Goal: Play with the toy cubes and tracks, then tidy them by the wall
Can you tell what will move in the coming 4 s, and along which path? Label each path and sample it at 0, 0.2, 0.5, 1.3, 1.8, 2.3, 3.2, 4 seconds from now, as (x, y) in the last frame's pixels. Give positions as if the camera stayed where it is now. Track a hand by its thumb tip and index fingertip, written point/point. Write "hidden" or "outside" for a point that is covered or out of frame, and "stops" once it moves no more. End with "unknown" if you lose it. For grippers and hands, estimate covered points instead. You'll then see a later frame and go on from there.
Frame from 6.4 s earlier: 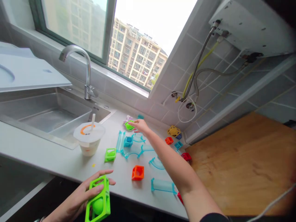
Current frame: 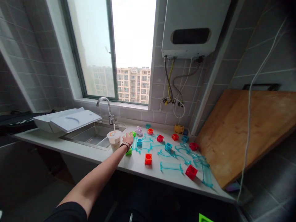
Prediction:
green cube with round insert: hidden (197, 210) (173, 199) (189, 217) (190, 216) (190, 214) (194, 216) (196, 138)
green frame cube: hidden (129, 139) (129, 139) hidden hidden hidden (155, 147) (154, 147)
left hand: (137, 135)/(134, 132) (142, 146)/(144, 144) (163, 207)/(169, 195) (134, 136)/(131, 133) (133, 136)/(131, 133) (151, 134)/(151, 131) (160, 145)/(159, 142) (142, 148)/(142, 149)

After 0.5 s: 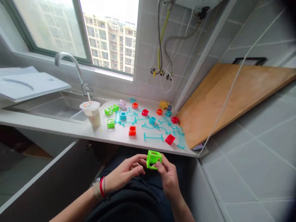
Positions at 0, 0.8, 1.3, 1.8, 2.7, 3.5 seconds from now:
green cube with round insert: (154, 160) (165, 170) (166, 169) (166, 168) (169, 169) (181, 110)
green frame cube: (109, 112) hidden hidden hidden (140, 121) (139, 120)
left hand: (144, 167)/(150, 158) (116, 109)/(113, 106) (116, 109)/(113, 107) (136, 108)/(136, 106) (145, 119)/(144, 116) (126, 121)/(126, 123)
right hand: (158, 162)/(152, 158) (169, 172)/(165, 167) (171, 172)/(166, 167) (171, 171)/(165, 165) (174, 172)/(169, 172) (184, 111)/(189, 110)

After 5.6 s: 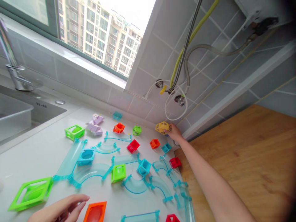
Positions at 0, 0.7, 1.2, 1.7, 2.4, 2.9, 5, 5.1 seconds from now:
yellow cube block: (163, 128) outside hidden hidden hidden hidden hidden hidden

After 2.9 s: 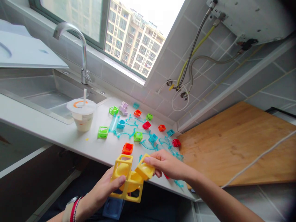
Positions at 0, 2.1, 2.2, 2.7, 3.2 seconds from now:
yellow cube block: (126, 181) hidden outside outside hidden
yellow frame cube: (146, 167) (141, 205) outside outside hidden
dark blue frame cube: (113, 208) hidden outside outside hidden
right hand: (144, 159)/(150, 175) outside/(141, 172) outside/(145, 188) outside/(174, 201) unknown

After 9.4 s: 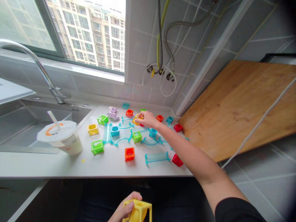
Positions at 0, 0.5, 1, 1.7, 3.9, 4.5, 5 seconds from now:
yellow cube block: (138, 212) (133, 210) (129, 209) (133, 205) (130, 205) (126, 205) outside
yellow frame cube: (137, 120) (131, 120) (130, 123) stops
yellow frame cube: hidden hidden hidden (147, 202) (158, 125) stops
right hand: (136, 121)/(139, 119) (128, 121)/(131, 120) (131, 116)/(133, 115) outside/(131, 194) (160, 120)/(159, 117) outside/(135, 219) outside

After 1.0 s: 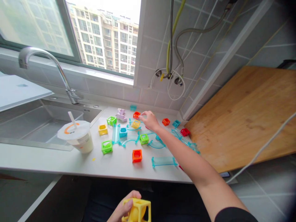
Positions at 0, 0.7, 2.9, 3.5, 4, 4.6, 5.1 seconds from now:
yellow cube block: (137, 211) (143, 207) (138, 207) (137, 207) outside outside outside
yellow frame cube: hidden (156, 205) (165, 129) stops
left hand: (133, 197)/(138, 199) (140, 197)/(144, 191) (140, 197)/(142, 186) (135, 195)/(138, 179) (141, 217)/(142, 189) outside/(151, 200) outside/(151, 203)
right hand: (139, 118)/(141, 117) outside/(140, 196) (167, 123)/(166, 121) outside/(146, 221) outside outside outside

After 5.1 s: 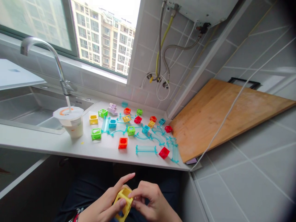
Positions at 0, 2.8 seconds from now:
yellow cube block: (123, 202) (152, 110)
left hand: (123, 198)/(130, 175) (115, 151)/(123, 155)
right hand: (130, 207)/(127, 202) (147, 115)/(148, 117)

